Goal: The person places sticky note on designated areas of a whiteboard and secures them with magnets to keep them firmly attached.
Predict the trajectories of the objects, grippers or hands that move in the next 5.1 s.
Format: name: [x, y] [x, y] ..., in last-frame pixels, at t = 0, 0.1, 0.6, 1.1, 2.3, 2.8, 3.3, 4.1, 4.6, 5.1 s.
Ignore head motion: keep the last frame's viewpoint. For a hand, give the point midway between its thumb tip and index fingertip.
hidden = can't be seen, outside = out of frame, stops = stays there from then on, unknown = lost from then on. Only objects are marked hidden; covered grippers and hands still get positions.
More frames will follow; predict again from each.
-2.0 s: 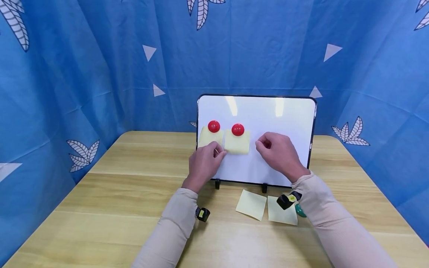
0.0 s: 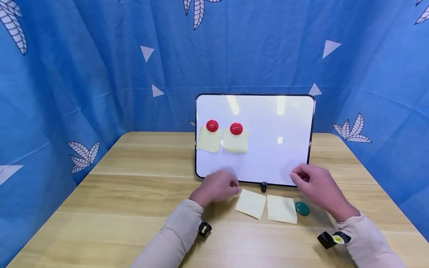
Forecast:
yellow sticky note: [251, 204] [251, 204] [251, 204] [251, 204] [249, 205] [249, 205] [248, 210] [248, 200] [248, 194] [250, 185]
left hand: [236, 192] [237, 194] [237, 197] [238, 197] [238, 195] [238, 195] [238, 195] [237, 186] [238, 178] [242, 176]
right hand: [289, 177] [292, 178] [302, 185] [307, 192] [312, 192] stops

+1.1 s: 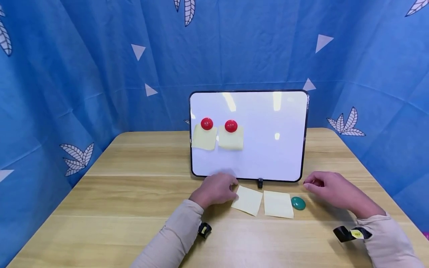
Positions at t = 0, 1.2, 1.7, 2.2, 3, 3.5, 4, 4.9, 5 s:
yellow sticky note: [247, 200] [245, 202] [245, 202] [244, 207] [244, 198] [244, 191] [246, 182] [251, 170] [251, 168]
left hand: [234, 195] [233, 192] [234, 192] [234, 193] [233, 184] [234, 176] [237, 174] [241, 165] [242, 164]

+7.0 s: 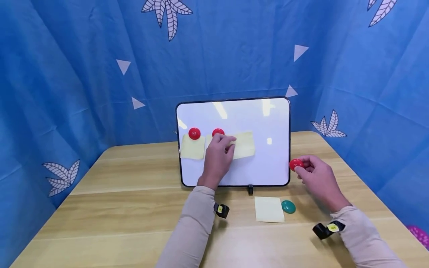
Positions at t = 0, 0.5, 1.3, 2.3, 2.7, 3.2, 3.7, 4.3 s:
red round magnet: [296, 165] [290, 156] [278, 149] [261, 137] [252, 135] [247, 133] stops
right hand: [294, 164] [289, 154] [276, 148] [258, 137] [250, 135] [244, 134] stops

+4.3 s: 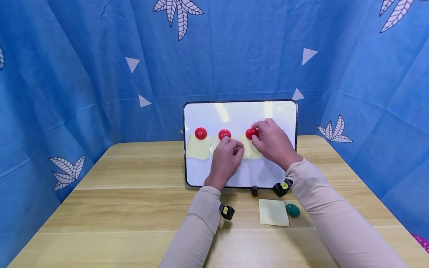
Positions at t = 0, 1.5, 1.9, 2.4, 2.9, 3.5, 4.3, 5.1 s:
left hand: [243, 149] [243, 157] [245, 168] [254, 183] [256, 195] [260, 200] [260, 205] [256, 205]
right hand: [250, 136] [260, 146] [263, 155] [272, 167] [281, 178] [283, 193] [287, 206] [288, 205]

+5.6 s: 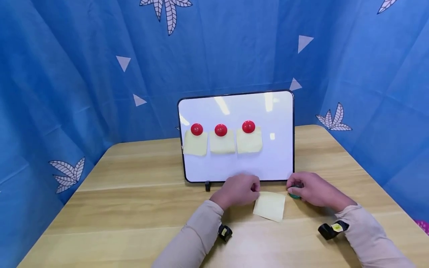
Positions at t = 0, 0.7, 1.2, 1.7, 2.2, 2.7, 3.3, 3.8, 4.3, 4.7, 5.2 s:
yellow sticky note: [269, 206] [269, 194] [269, 185] [271, 174] [270, 168] [271, 163] [271, 149] [274, 144] [274, 141] stops
green round magnet: [295, 193] [293, 190] [294, 190] [293, 191] [294, 191] [295, 185] [300, 171] [301, 165] [297, 155] [291, 146] [289, 140]
left hand: [254, 194] [257, 185] [259, 178] [259, 170] [259, 164] [260, 159] [261, 146] [263, 141] [265, 139] stops
right hand: [286, 191] [289, 188] [289, 190] [289, 189] [289, 189] [292, 182] [297, 168] [299, 163] [298, 155] [292, 147] [291, 140]

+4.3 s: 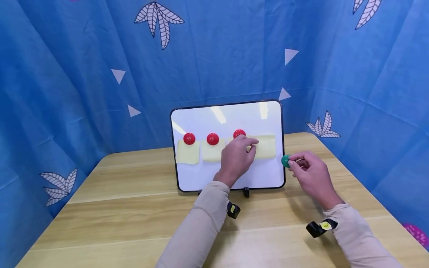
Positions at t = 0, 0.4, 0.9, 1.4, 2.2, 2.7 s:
green round magnet: [287, 161] [281, 152] [278, 146] [273, 140] [266, 137] [265, 134]
right hand: [288, 161] [282, 153] [280, 146] [274, 139] [268, 137] [267, 134]

